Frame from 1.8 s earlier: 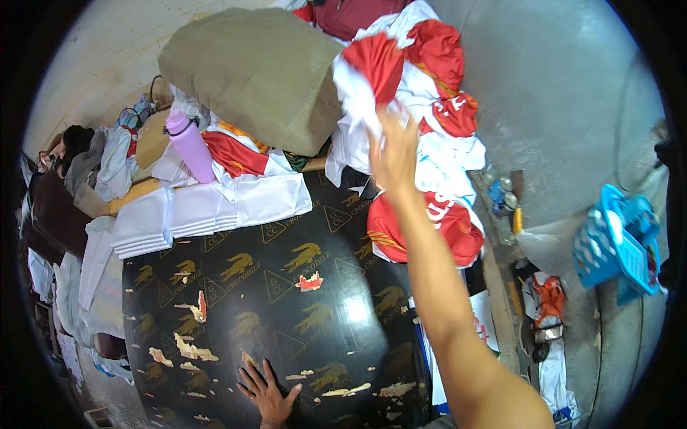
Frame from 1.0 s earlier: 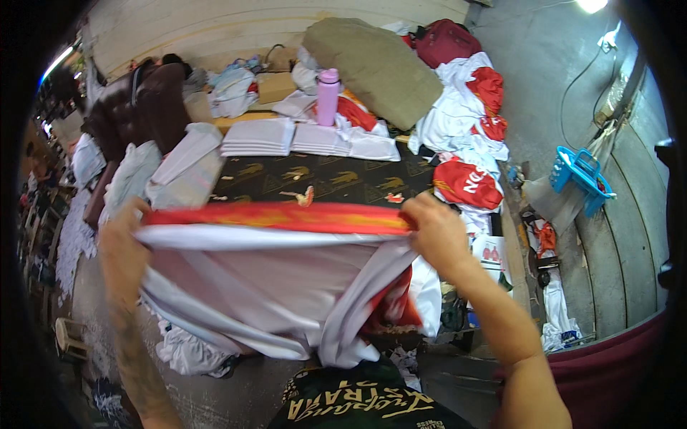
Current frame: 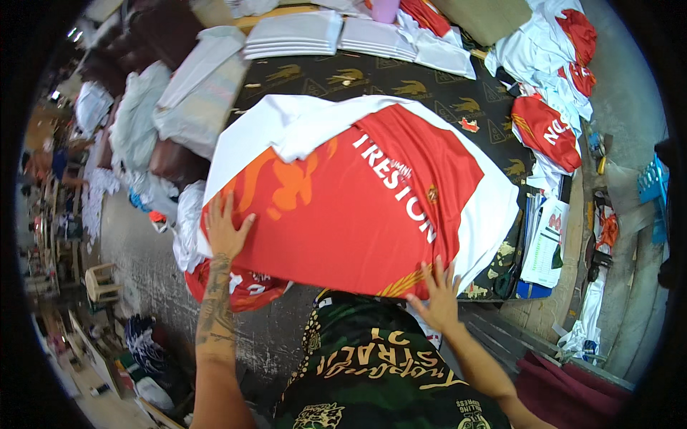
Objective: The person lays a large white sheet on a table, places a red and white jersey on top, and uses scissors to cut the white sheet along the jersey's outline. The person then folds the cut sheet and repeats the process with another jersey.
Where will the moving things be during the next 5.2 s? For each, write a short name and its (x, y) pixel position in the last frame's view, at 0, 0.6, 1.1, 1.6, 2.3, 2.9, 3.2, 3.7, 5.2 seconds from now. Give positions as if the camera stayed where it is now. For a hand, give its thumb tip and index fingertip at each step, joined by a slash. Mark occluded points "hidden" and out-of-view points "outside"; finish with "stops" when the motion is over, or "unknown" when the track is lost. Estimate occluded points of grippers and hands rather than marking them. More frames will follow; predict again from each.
red and white TRESTON jersey fabric: (349, 198) (360, 199) (384, 150) (384, 147) (397, 166) (393, 147) (391, 143) (403, 154) (422, 191)
red and white GAMARA 13 jersey fabric: (236, 285) (252, 227) (291, 226) (291, 233) (301, 238) (288, 233) (284, 231) (287, 246) (379, 234)
large green-handled scissors: (557, 245) hidden hidden (516, 312) (451, 291) (397, 240) (372, 216) (332, 180) (542, 252)
left hand: (252, 217)/(229, 191) (275, 111)/(257, 88) (311, 205)/(273, 185) (429, 294)/(426, 293) (430, 304)/(430, 300) (429, 309)/(429, 303) (428, 300)/(431, 301) (440, 298)/(441, 309) (385, 241)/(381, 233)
right hand: (408, 297)/(424, 265) (436, 218)/(461, 192) (488, 283)/(509, 268) (503, 323)/(506, 316) (454, 320)/(470, 313) (403, 270)/(424, 268) (375, 249)/(403, 249) (326, 207)/(362, 215) (449, 270)/(465, 231)

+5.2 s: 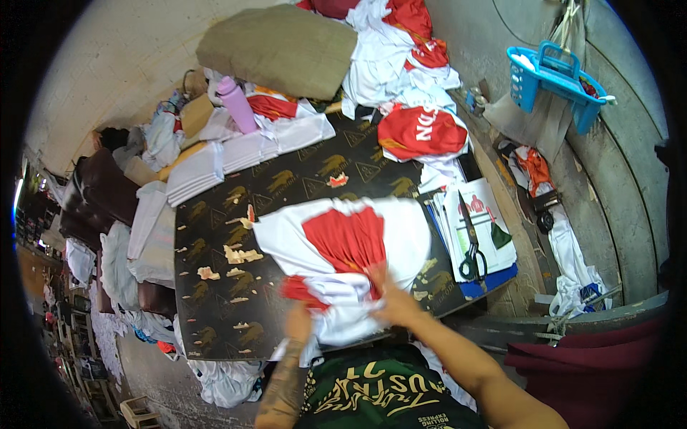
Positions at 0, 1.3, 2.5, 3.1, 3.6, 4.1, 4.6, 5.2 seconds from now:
red and white TRESTON jersey fabric: (343, 252) (321, 299) (393, 261) (410, 112) stops
red and white GAMARA 13 jersey fabric: (304, 306) hidden (295, 341) (258, 303) (313, 307) (308, 303) (302, 299) (291, 273)
left hand: (311, 309)/(306, 304) (221, 323)/(210, 312) (264, 343)/(270, 327) (194, 259)/(183, 246) (224, 327)/(199, 322) (202, 266)/(188, 257) (196, 257)/(187, 248) (216, 343)/(204, 335)
right hand: (377, 310)/(374, 271) (359, 303)/(361, 265) (372, 237)/(377, 217) (321, 320)/(321, 323) (392, 314)/(395, 292) (365, 214)/(370, 191) (348, 207)/(351, 183) (411, 299)/(413, 309)

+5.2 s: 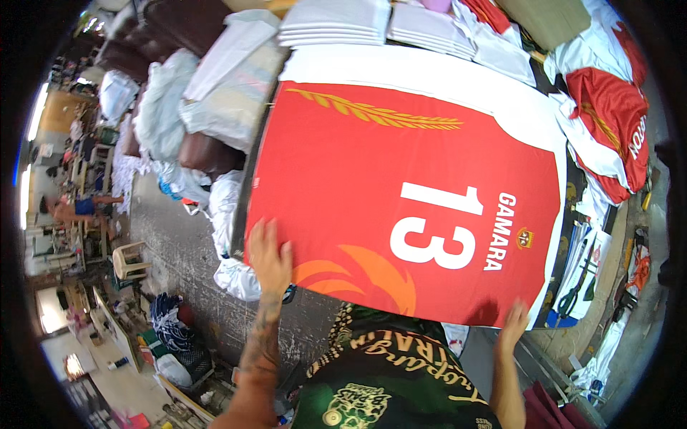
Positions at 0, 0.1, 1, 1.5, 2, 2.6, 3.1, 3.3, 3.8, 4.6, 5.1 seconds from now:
red and white GAMARA 13 jersey fabric: (408, 193) (406, 192) (425, 261) (419, 223) (417, 220) (419, 199) (434, 200) (431, 199) (410, 195) (441, 200) (432, 191)
left hand: (278, 245)/(265, 229) (249, 269)/(231, 267) (231, 205)/(236, 199) (282, 123)/(271, 122) (289, 117)/(267, 106) (474, 181)/(477, 161) (475, 174)/(460, 143) (354, 210)/(331, 188) (305, 127)/(294, 115) (341, 156)/(321, 128) (381, 259)/(369, 240)
right hand: (516, 299)/(510, 308) (497, 329)/(491, 339) (576, 328)/(582, 315) (564, 211)/(562, 215) (554, 189)/(560, 192) (505, 300)/(506, 307) (537, 303)/(540, 307) (541, 284)/(547, 282) (510, 177)/(509, 155) (539, 297)/(545, 300) (618, 173)/(621, 176)

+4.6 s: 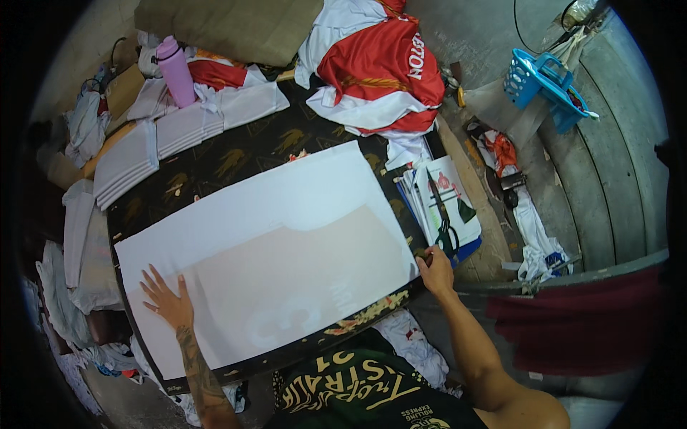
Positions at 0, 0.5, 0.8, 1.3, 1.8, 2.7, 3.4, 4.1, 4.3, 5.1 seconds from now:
red and white TRESTON jersey fabric: (378, 77) (384, 73) (410, 44) (506, 106) (352, 381) (321, 404) (265, 277) (253, 288) (248, 287) (259, 265)
left hand: (178, 278)/(153, 266) (248, 335)/(229, 327) (268, 291)/(253, 280) (390, 221)/(356, 191) (294, 415)/(273, 393) outside (70, 316)/(67, 314) (117, 253)/(112, 251) (136, 286)/(131, 281) (235, 383)/(245, 369)
right hand: (418, 258)/(427, 254) (414, 104)/(420, 103) (467, 1)/(458, 5) unknown

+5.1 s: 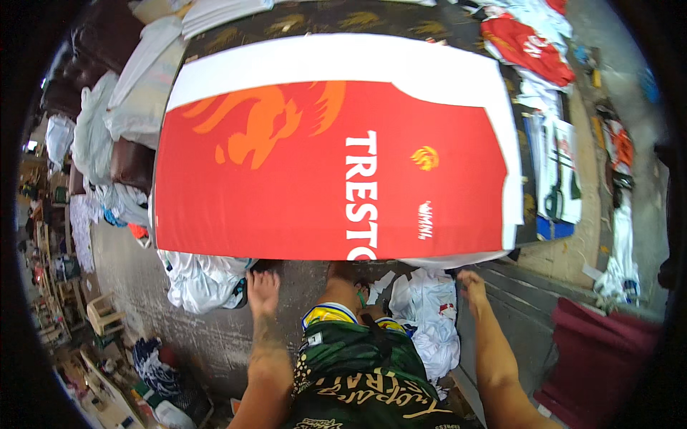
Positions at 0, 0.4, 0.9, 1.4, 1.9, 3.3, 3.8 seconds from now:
red and white TRESTON jersey fabric: (335, 156) (346, 156) (347, 182) (347, 148) (349, 154) (331, 131) (305, 127)
left hand: (243, 273)/(262, 263) (271, 241)/(290, 230) (157, 260)/(140, 252) (206, 91)/(192, 93) (216, 68)/(200, 65) (186, 198)/(178, 199) (194, 202)/(191, 208)
right hand: (457, 279)/(457, 270) (441, 246)/(448, 237) (535, 265)/(540, 252) (519, 96)/(521, 111) (490, 78)/(497, 88) (510, 220)/(519, 227) (518, 228)/(528, 234)

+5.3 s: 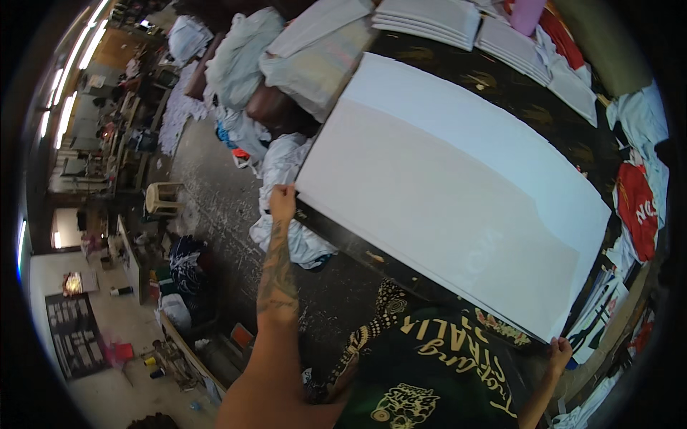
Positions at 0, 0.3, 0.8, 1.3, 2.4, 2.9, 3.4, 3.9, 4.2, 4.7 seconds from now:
red and white TRESTON jersey fabric: (451, 188) (469, 196) (470, 204) (506, 223) (533, 241) (519, 235) (494, 214) (450, 187) (447, 186) (488, 215)
large green-handled scissors: (594, 316) (594, 316) (594, 316) (594, 316) (594, 316) (594, 316) (594, 316) (594, 316) (594, 316) (586, 328)
left hand: (291, 185)/(285, 189) (289, 173)/(280, 166) (296, 186)/(288, 178) (465, 219)/(472, 190) (579, 243)/(588, 232) (443, 285)/(451, 282) (430, 262)/(436, 239) (293, 199)/(288, 200) (328, 170)/(303, 153) (459, 206)/(472, 184)
right hand: (554, 338)/(554, 341) (567, 339)/(565, 346) (561, 343)/(560, 347) (538, 339)/(541, 335) (541, 335)/(539, 347) (542, 332)/(537, 340) (533, 333)/(539, 336) (535, 298)/(540, 297) (501, 285)/(505, 289) (566, 342)/(576, 343)

